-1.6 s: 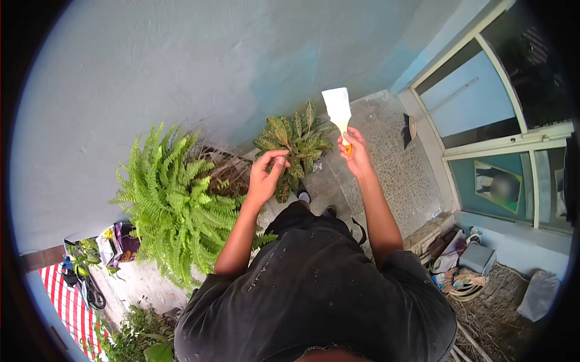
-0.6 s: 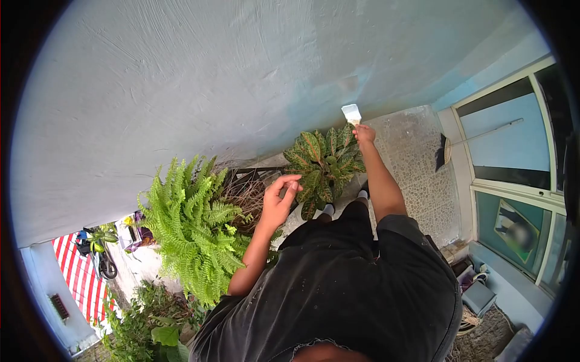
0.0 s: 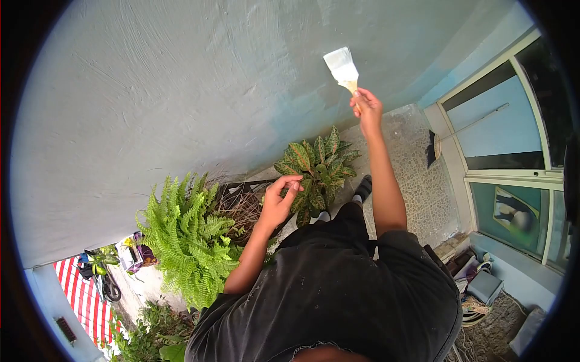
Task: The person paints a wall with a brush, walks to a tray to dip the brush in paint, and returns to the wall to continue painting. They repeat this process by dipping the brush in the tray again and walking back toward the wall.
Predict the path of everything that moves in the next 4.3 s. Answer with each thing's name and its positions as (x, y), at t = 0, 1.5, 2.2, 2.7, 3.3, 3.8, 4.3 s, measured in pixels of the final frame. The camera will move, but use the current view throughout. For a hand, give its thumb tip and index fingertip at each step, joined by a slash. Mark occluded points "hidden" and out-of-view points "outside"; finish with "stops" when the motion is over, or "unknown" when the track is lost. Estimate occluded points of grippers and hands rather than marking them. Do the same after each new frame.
paintbrush with orange-tipped wooden handle: (347, 78) (349, 105) (344, 113) (356, 72) (356, 86) (345, 102) (336, 103)
right hand: (356, 91)/(354, 89) (352, 110)/(351, 110) (349, 120)/(349, 121) (362, 87)/(359, 85) (363, 95)/(361, 99) (348, 112)/(347, 112) (343, 113)/(342, 115)

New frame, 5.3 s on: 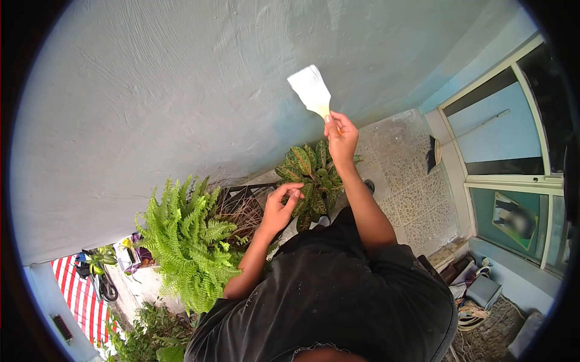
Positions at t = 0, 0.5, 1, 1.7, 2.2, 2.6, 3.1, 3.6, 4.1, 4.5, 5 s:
paintbrush with orange-tipped wooden handle: (318, 102) (318, 136) (293, 84) (303, 133) (294, 103) (320, 130) (326, 96) (327, 120) (329, 99) (329, 130) (322, 94)
right hand: (327, 117)/(325, 114) (321, 138)/(321, 140) (304, 107)/(303, 103) (306, 139)/(308, 139) (298, 117)/(299, 113) (321, 134)/(321, 138) (331, 111)/(330, 110) (333, 126)/(333, 128) (334, 110)/(333, 108) (331, 136)/(334, 139) (328, 111)/(328, 109)

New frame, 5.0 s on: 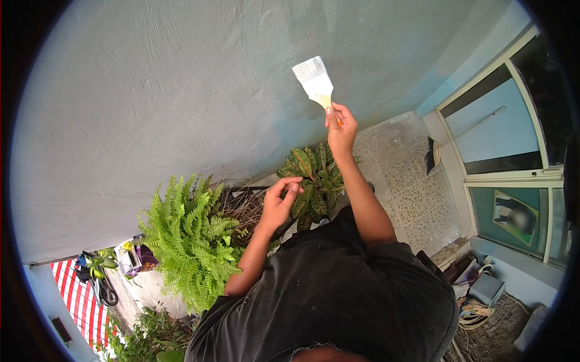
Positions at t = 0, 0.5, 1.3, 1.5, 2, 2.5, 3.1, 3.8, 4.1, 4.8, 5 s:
paintbrush with orange-tipped wooden handle: (321, 93) (317, 128) (310, 136) (305, 127) (297, 102) (301, 118) (304, 137) (342, 175) (353, 190) (274, 282) (229, 318)
right hand: (326, 109)/(326, 107) (319, 131)/(321, 134) (313, 141)/(316, 142) (306, 134)/(309, 136) (302, 116)/(303, 114) (307, 126)/(309, 126) (307, 143)/(308, 143) (348, 183)/(348, 180) (360, 198)/(360, 195) (292, 285)/(291, 284) (245, 320)/(244, 318)

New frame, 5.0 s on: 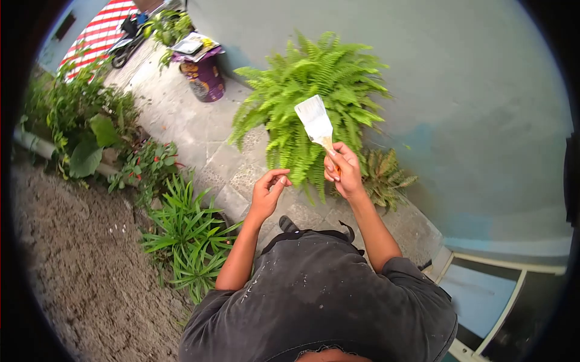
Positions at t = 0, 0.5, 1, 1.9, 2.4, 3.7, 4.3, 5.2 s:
paintbrush with orange-tipped wooden handle: (322, 134) (233, 113) (208, 76) (170, 69) (167, 57) (172, 39) (173, 41) (177, 38)
left hand: (285, 179)/(288, 171) (221, 175)/(225, 169) (189, 125)/(193, 122) (148, 91)/(151, 89) (143, 79)/(145, 77) (149, 42)/(151, 41) stops
right hand: (333, 151)/(330, 150) (243, 126)/(242, 120) (218, 83)/(218, 79) (174, 62)/(176, 62) (170, 49)/(171, 51) (172, 37)/(174, 37) (173, 39)/(174, 39) (178, 35)/(179, 35)

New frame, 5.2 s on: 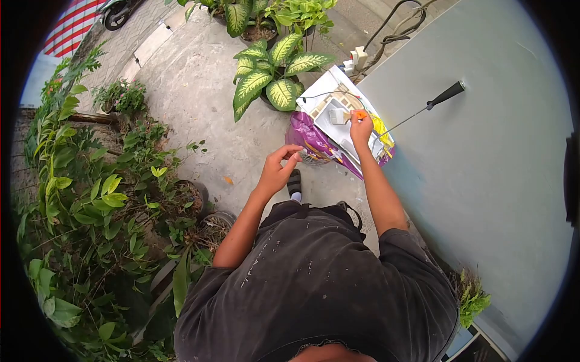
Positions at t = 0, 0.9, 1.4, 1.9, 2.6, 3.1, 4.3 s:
paintbrush with orange-tipped wooden handle: (346, 116) (425, 228) (403, 322) (396, 345) outside outside (456, 333)
left hand: (298, 155)/(301, 150) (394, 225)/(397, 221) (403, 306)/(404, 306) (421, 318)/(419, 318) (414, 343)/(412, 343) (421, 359)/(420, 359) (473, 337)/(474, 337)
right hand: (352, 111)/(354, 112) (425, 239)/(424, 234) (395, 328)/(398, 325) (388, 346)/(392, 344) (387, 361)/(388, 361) outside (452, 336)/(454, 335)

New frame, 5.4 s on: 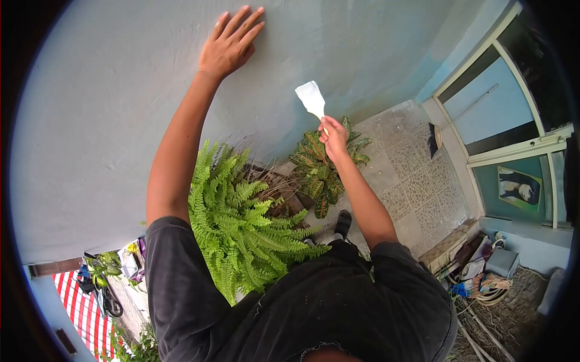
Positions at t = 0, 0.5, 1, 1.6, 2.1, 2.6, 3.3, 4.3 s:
paintbrush with orange-tipped wooden handle: (317, 109) (313, 119) (311, 91) (326, 70) (321, 111) (320, 81) (319, 82) (316, 90)
left hand: (247, 37)/(265, 21) (247, 39)/(264, 21) (246, 38)/(263, 21) (248, 39)/(261, 23) (286, 97)/(295, 86) (303, 160)/(308, 153) (309, 167)/(313, 160) (309, 172)/(316, 164)
right hand: (324, 120)/(322, 117) (316, 125)/(316, 125) (317, 101)/(315, 98) (331, 84)/(330, 79) (324, 116)/(324, 117) (325, 97)/(328, 86) (324, 99)/(325, 90) (322, 97)/(319, 97)

